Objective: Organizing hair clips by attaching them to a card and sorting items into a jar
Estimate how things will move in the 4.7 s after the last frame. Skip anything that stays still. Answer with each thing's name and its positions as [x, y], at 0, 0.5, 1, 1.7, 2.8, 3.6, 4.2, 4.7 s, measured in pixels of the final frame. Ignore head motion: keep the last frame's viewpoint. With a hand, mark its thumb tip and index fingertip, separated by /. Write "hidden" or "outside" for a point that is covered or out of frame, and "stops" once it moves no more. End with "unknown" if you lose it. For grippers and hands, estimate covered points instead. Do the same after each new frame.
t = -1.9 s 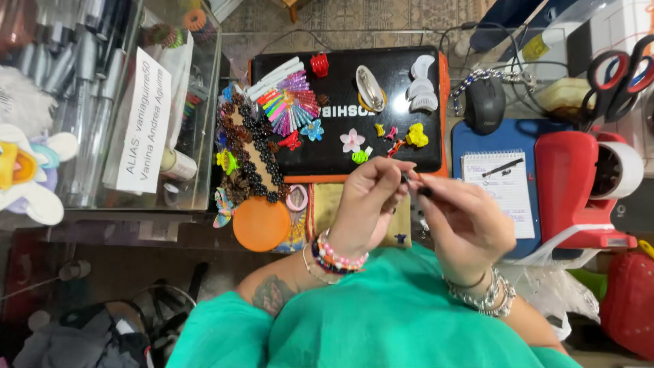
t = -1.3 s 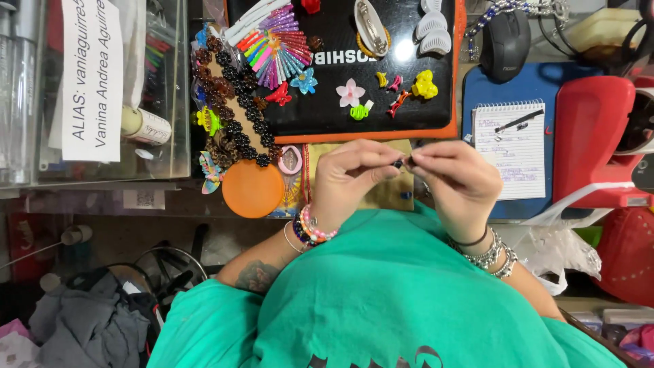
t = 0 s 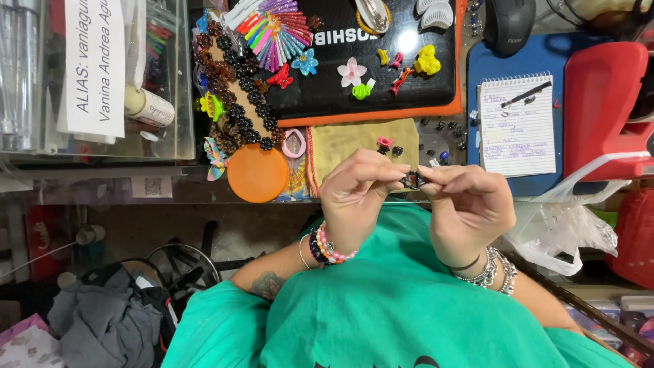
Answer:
left hand: [407, 178]/[402, 175] [424, 190]/[412, 164] [421, 182]/[430, 180] [365, 170]/[364, 151] [361, 152]/[355, 148] [361, 154]/[365, 156] [377, 155]/[376, 145] [394, 155]/[392, 143]
right hand: [423, 176]/[442, 189] [430, 185]/[455, 201] outside [467, 172]/[467, 166] [426, 155]/[429, 148] [437, 182]/[445, 166] [434, 168]/[435, 153] [430, 165]/[422, 154]

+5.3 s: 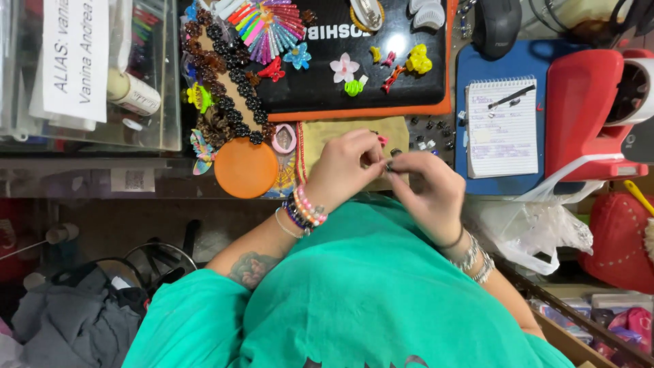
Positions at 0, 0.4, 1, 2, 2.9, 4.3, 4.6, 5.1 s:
small black claw clip: [395, 152] [394, 146] [430, 174] [440, 185] hidden hidden hidden hidden
small black claw clip: [389, 166] [457, 138] [438, 174] [445, 185] [436, 197] hidden hidden hidden
left hand: [385, 163]/[375, 163] [380, 157]/[386, 143] [429, 173]/[443, 161] [443, 185]/[440, 172] [374, 147]/[375, 135] [436, 143]/[445, 140] [429, 145]/[436, 144] [408, 144]/[426, 139]
right hand: [388, 171]/[393, 167] [457, 146]/[459, 136] [435, 180]/[451, 173] [442, 188]/[458, 177] [442, 176]/[429, 186] [483, 147]/[481, 141] [458, 166]/[460, 157] [441, 177]/[450, 167]

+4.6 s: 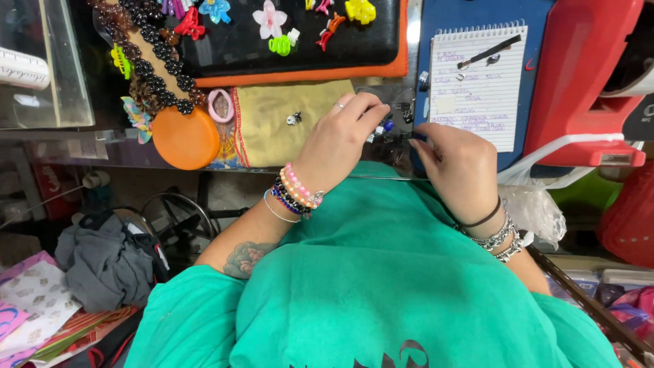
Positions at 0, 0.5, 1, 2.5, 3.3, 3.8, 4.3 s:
small black claw clip: hidden hidden hidden hidden hidden [429, 92] [393, 115]
left hand: [373, 117]/[383, 116] [339, 119]/[361, 113] [330, 135]/[332, 122] [336, 202]/[333, 190] [334, 182]/[320, 186] [281, 144]/[286, 141] [269, 140]/[268, 130]
right hand: [417, 140]/[419, 130] [397, 152]/[407, 141] [385, 147]/[397, 148] [502, 166]/[486, 165] unknown

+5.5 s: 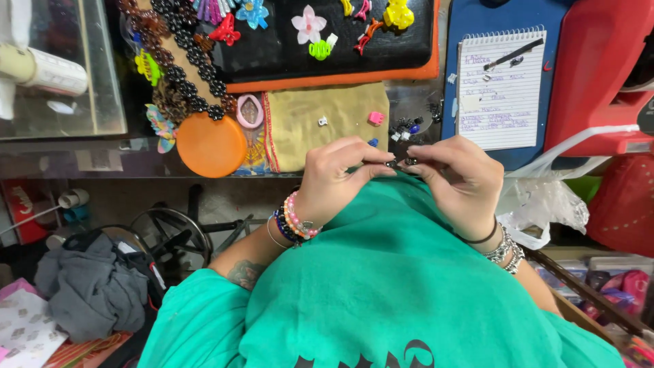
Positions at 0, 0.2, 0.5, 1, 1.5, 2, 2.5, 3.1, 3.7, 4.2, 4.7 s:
small black claw clip: [391, 164] [396, 166] [395, 176] [379, 191] [360, 194] [351, 185] [354, 192] [362, 189] [372, 188] [372, 187] [365, 192]
small black claw clip: [411, 160] [412, 164] [406, 171] [397, 186] [374, 195] [361, 189] [367, 195] [375, 191] [387, 186] [383, 187] [380, 189]
left hand: [393, 166]/[392, 157] [396, 169]/[393, 162] [393, 172]/[392, 172] [383, 194]/[378, 188] [361, 196]/[356, 198] [348, 185]/[348, 189] [347, 187]/[351, 195] [351, 181]/[356, 194] [362, 180]/[362, 193] [361, 181]/[362, 193] [373, 195]/[376, 183]
right hand: [409, 159]/[413, 148] [413, 161]/[419, 159] [411, 165]/[423, 187] [392, 179]/[402, 194] [366, 196]/[378, 204] [357, 190]/[365, 198] [368, 194]/[370, 205] [379, 188]/[378, 202] [397, 181]/[394, 195] [390, 185]/[386, 195] [376, 194]/[377, 183]

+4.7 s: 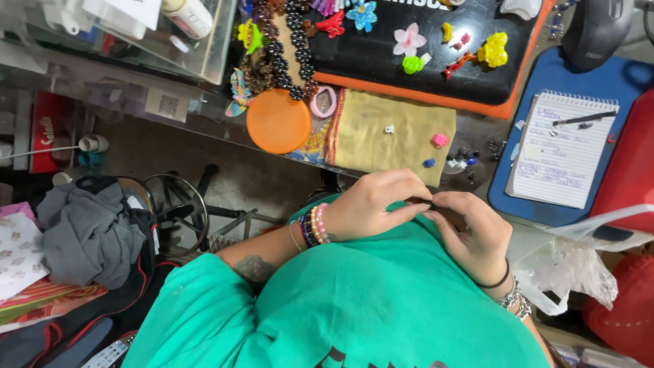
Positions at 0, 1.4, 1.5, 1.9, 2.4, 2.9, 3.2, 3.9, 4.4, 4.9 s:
left hand: [427, 207]/[433, 197] [385, 139]/[395, 130] [382, 137]/[390, 132] [400, 151]/[400, 147] [451, 151]/[459, 149] [463, 144]/[463, 148] [501, 187]/[502, 173] [458, 180]/[460, 169] [454, 181]/[461, 167] [456, 176]/[470, 168]

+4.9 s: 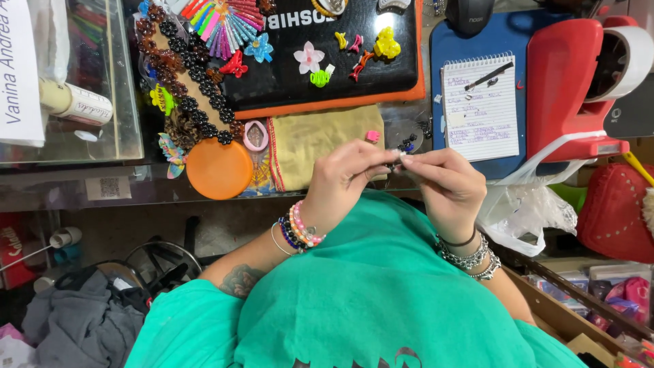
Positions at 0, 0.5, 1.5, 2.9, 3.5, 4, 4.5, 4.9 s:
small black claw clip: [391, 166] [403, 179] [424, 161] [427, 173] outside hidden hidden hidden
small black claw clip: [400, 165] [409, 178] [427, 163] [429, 175] outside hidden hidden hidden
left hand: [392, 164]/[399, 154] [398, 177]/[406, 167] [421, 160]/[424, 158] [418, 171]/[423, 181] [420, 167]/[428, 160] [391, 150]/[393, 131] [402, 154]/[402, 143] [403, 149]/[399, 147]
right hand: [406, 164]/[406, 165] [418, 174]/[417, 193] [432, 155]/[441, 183] [425, 165]/[439, 188] outside [522, 134]/[508, 125] [418, 165]/[424, 153] [421, 152]/[423, 149]

